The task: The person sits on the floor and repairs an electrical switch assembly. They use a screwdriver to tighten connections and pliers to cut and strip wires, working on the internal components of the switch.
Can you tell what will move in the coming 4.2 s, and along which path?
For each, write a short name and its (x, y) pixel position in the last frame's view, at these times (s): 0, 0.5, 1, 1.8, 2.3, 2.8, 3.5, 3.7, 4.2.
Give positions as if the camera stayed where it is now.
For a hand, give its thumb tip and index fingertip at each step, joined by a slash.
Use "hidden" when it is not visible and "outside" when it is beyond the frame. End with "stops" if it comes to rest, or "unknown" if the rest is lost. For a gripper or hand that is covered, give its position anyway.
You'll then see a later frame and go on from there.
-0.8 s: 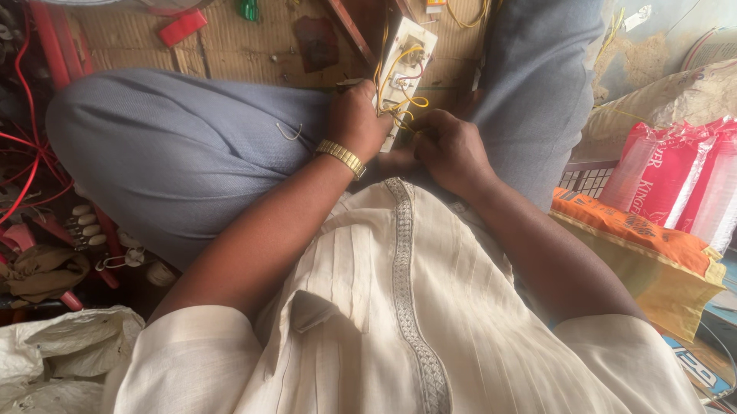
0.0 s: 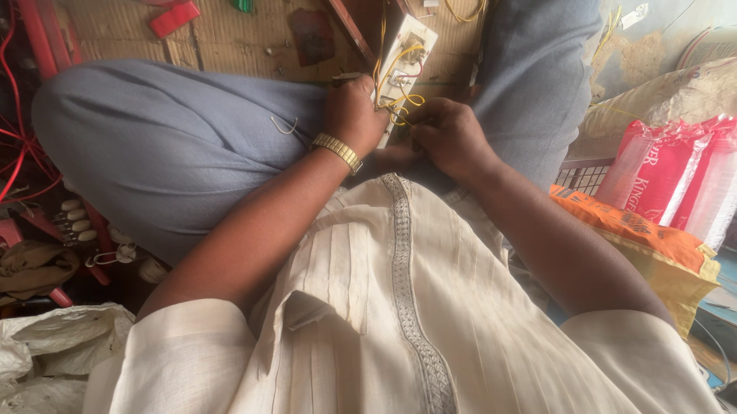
white switch board with yellow wires: (403, 71) (403, 68) (402, 71) (386, 76) (389, 83) (388, 100) (382, 80) (387, 74) (393, 75)
red and black pliers: hidden hidden hidden outside outside outside (438, 131) (436, 128) (425, 136)
left hand: (383, 109)/(376, 100) (388, 106)/(378, 98) (387, 108)/(378, 96) (377, 76)/(359, 87) (385, 104)/(379, 93) (377, 127)/(369, 115) (371, 102)/(366, 83) (374, 100)/(364, 72) (375, 104)/(370, 88)
right hand: (414, 130)/(408, 121) (395, 151)/(407, 123) (414, 124)/(408, 118) (428, 115)/(425, 106) outside unknown

